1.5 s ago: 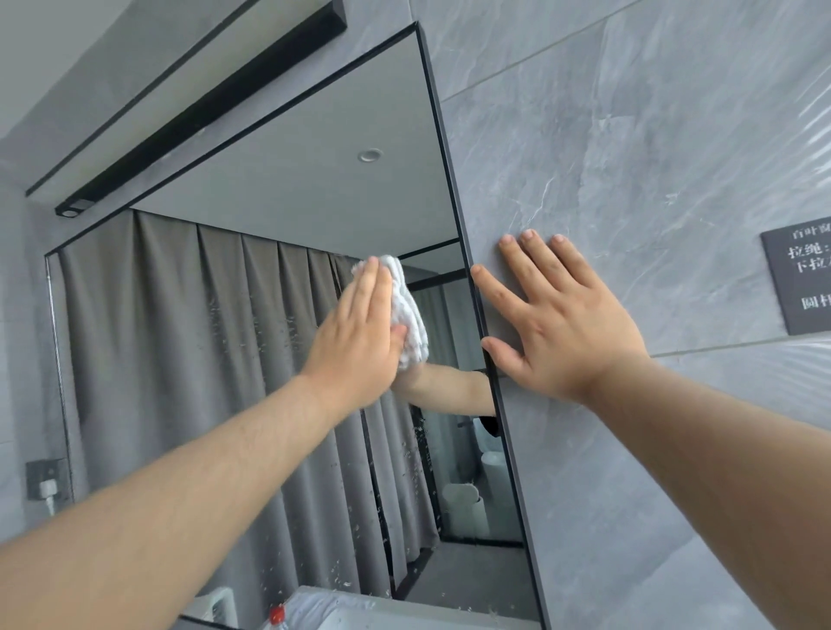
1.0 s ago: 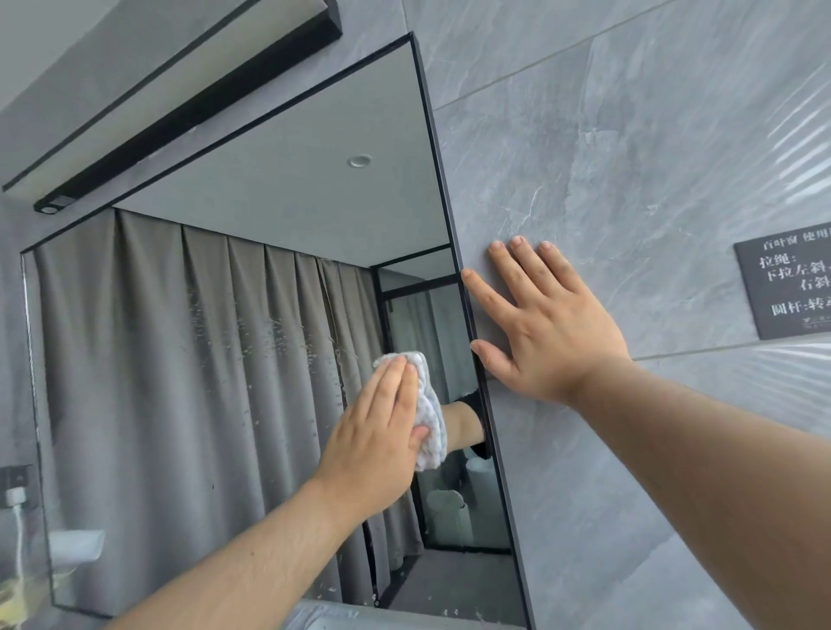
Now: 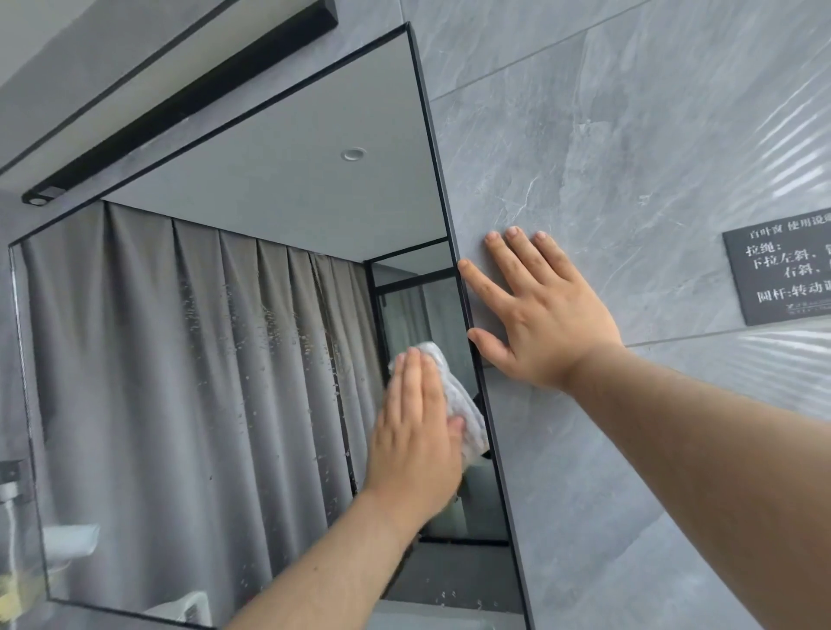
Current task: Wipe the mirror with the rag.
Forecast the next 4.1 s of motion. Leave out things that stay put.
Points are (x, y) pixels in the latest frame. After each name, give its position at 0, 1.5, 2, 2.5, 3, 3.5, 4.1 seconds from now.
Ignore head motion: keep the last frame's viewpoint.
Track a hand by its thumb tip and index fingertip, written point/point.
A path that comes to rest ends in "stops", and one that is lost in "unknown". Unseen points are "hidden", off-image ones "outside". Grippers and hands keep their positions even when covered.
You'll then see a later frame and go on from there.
white and gray rag: (445, 400) (371, 253) (438, 317) (415, 119) (437, 309) (438, 314) (430, 358)
left hand: (448, 409)/(419, 356) (369, 257)/(342, 213) (440, 335)/(423, 275) (411, 114)/(389, 63) (439, 330)/(420, 270) (439, 328)/(417, 267) (431, 376)/(409, 315)
right hand: (476, 325)/(476, 260) (476, 325)/(474, 260) (476, 325)/(473, 261) (476, 326)/(472, 264) (476, 332)/(475, 267) (486, 370)/(482, 300) (485, 370)/(482, 300)

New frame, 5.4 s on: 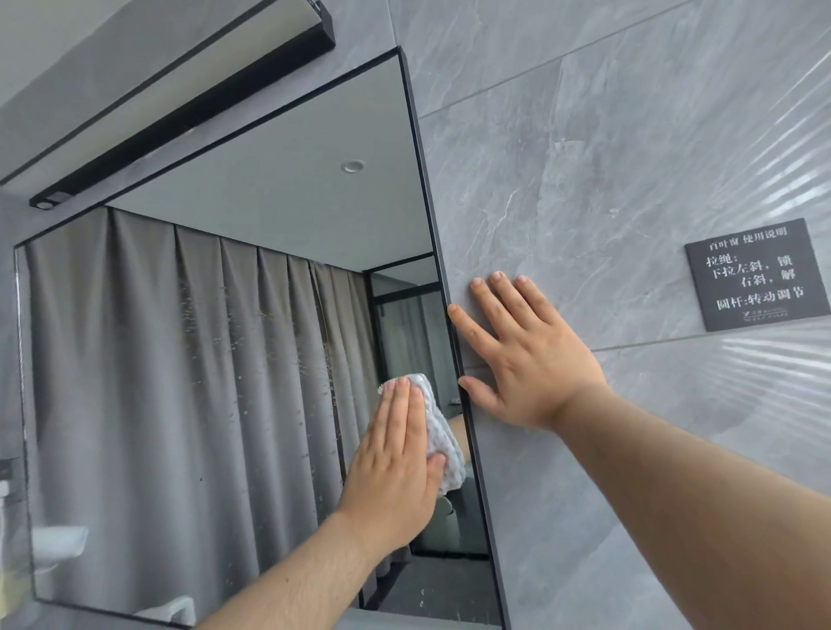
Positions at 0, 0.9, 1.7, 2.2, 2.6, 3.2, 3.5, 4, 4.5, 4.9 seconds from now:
white and gray rag: (434, 431) (434, 475) (422, 331) (406, 471) (412, 383) (354, 464) (352, 413) (397, 443) (424, 530) (377, 467)
left hand: (432, 449)/(412, 389) (432, 489)/(407, 439) (434, 339)/(389, 291) (409, 481)/(374, 432) (410, 396)/(390, 338) (355, 471)/(311, 431) (354, 411)/(310, 377) (399, 461)/(377, 398) (425, 546)/(406, 474) (377, 483)/(352, 423)
right hand: (466, 374)/(465, 305) (466, 373)/(465, 304) (463, 372)/(464, 307) (466, 377)/(464, 306) (465, 376)/(465, 305) (465, 376)/(465, 305) (467, 376)/(465, 306) (474, 443)/(473, 360) (481, 467)/(479, 384) (482, 471)/(478, 389)

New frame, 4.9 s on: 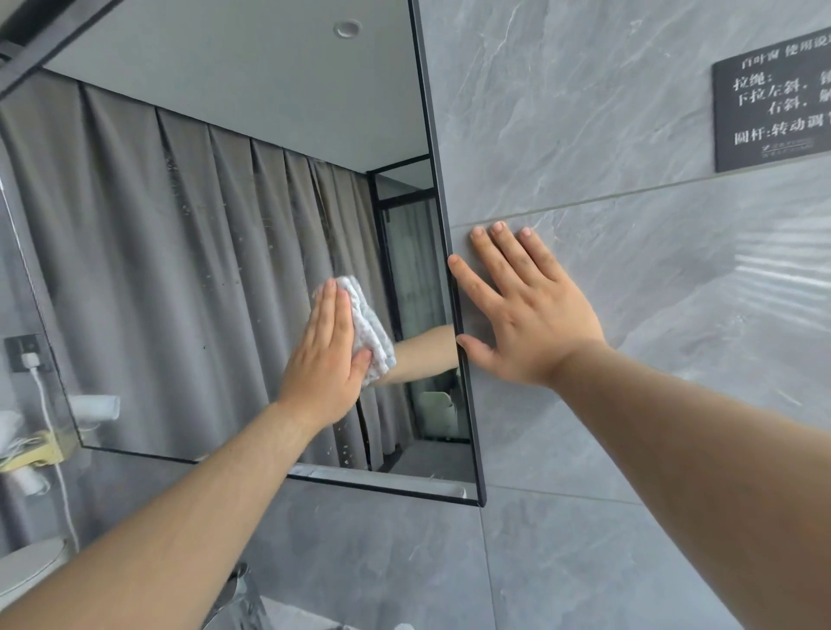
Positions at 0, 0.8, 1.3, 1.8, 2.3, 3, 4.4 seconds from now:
white and gray rag: (364, 329) (456, 448) (428, 296) (379, 442) (371, 317) (365, 410) (297, 267)
left hand: (364, 343)/(339, 286) (464, 470)/(452, 410) (424, 314)/(411, 249) (381, 451)/(349, 408) (374, 317)/(323, 294) (369, 414)/(319, 392) (298, 265)/(252, 242)
right hand: (463, 328)/(464, 250) (464, 336)/(466, 261) stops

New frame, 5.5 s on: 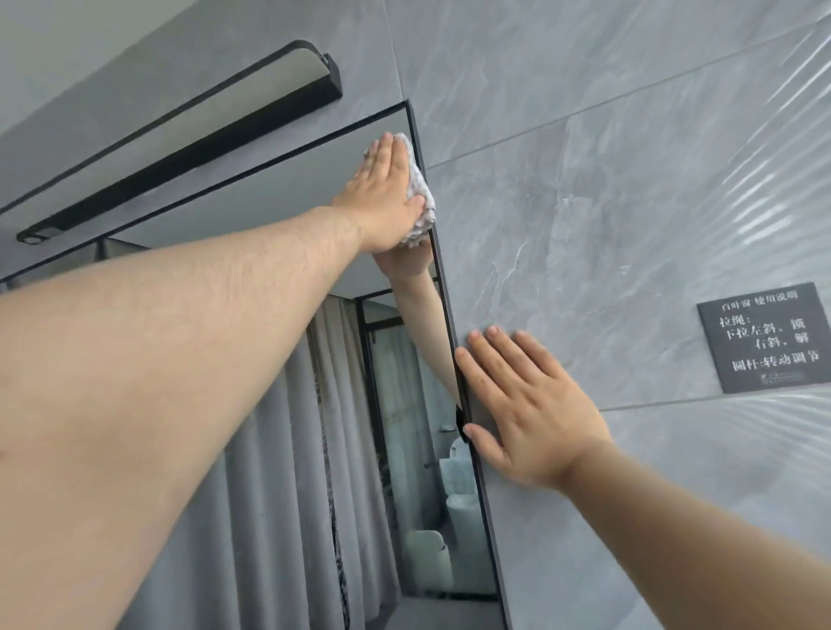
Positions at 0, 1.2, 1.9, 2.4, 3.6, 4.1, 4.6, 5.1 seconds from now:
white and gray rag: (413, 190) (404, 157) (264, 256) (340, 252) (336, 279) (352, 426) (435, 426) (350, 416)
left hand: (416, 194)/(394, 139) (403, 155)/(382, 105) (259, 252)/(226, 224) (343, 257)/(313, 210) (342, 280)/(286, 269) (363, 429)/(305, 396) (447, 452)/(416, 386) (357, 431)/(318, 378)
right hand: (471, 424)/(470, 350) (419, 275)/(437, 234) (412, 287)/(441, 234) (412, 289)/(440, 232) (423, 326)/(448, 267) (442, 376)/(460, 320) (485, 414)/(469, 360) (479, 461)/(476, 385)

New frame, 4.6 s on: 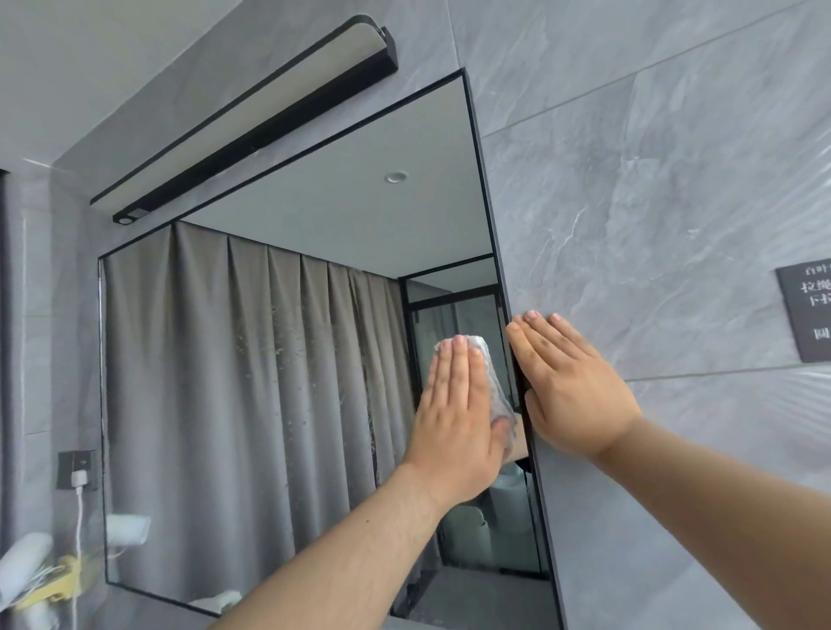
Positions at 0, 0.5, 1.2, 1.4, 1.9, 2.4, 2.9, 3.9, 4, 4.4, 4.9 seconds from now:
white and gray rag: (486, 390) (405, 378) (428, 365) (391, 383) (369, 367) (362, 373) (374, 393) (481, 482) (490, 475) (396, 345) (377, 544)
left hand: (498, 414)/(468, 351) (411, 392)/(375, 342) (434, 377)/(400, 326) (397, 395)/(356, 355) (373, 368)/(326, 343) (367, 365)/(317, 362) (381, 389)/(330, 377) (497, 511)/(462, 449) (503, 508)/(476, 438) (406, 352)/(356, 326) (386, 543)/(330, 538)
right hand: (536, 379)/(520, 328) (530, 424)/(528, 352) (533, 432)/(527, 358) (532, 434)/(527, 359) (534, 436)/(529, 360) (533, 435)/(528, 360) (534, 435)/(528, 360) (533, 433)/(527, 359) stops

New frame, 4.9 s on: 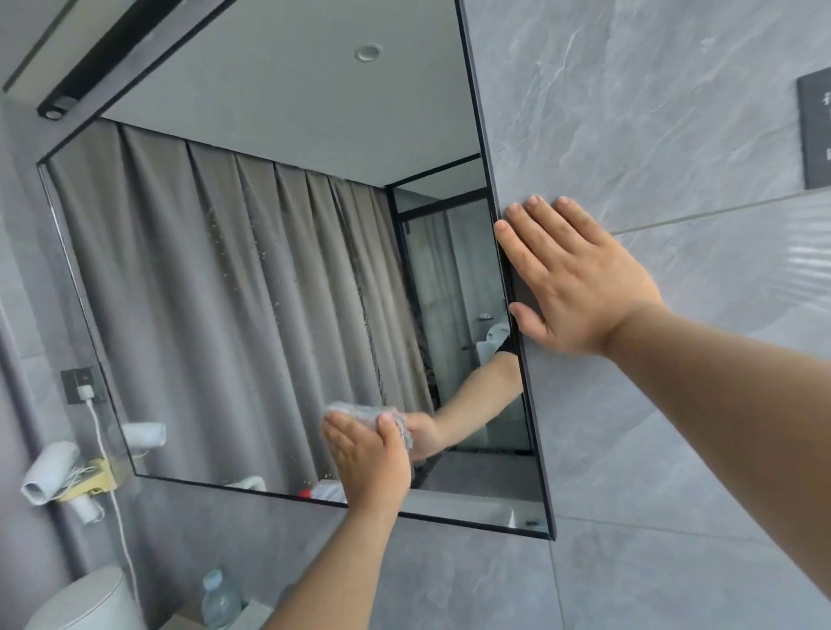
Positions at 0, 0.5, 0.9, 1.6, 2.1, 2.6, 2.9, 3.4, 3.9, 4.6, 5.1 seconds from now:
white and gray rag: (371, 420) (369, 350) (358, 322) (354, 483) (384, 374) (408, 483) (407, 402) (428, 320) (401, 459) (496, 454) (453, 272)
left hand: (379, 417)/(327, 418) (380, 350)/(323, 336) (368, 323)/(315, 313) (358, 471)/(328, 484) (399, 383)/(344, 357) (427, 482)/(378, 485) (428, 404)/(367, 396) (448, 335)/(394, 297) (424, 462)/(373, 461) (530, 480)/(466, 440) (480, 281)/(415, 246)

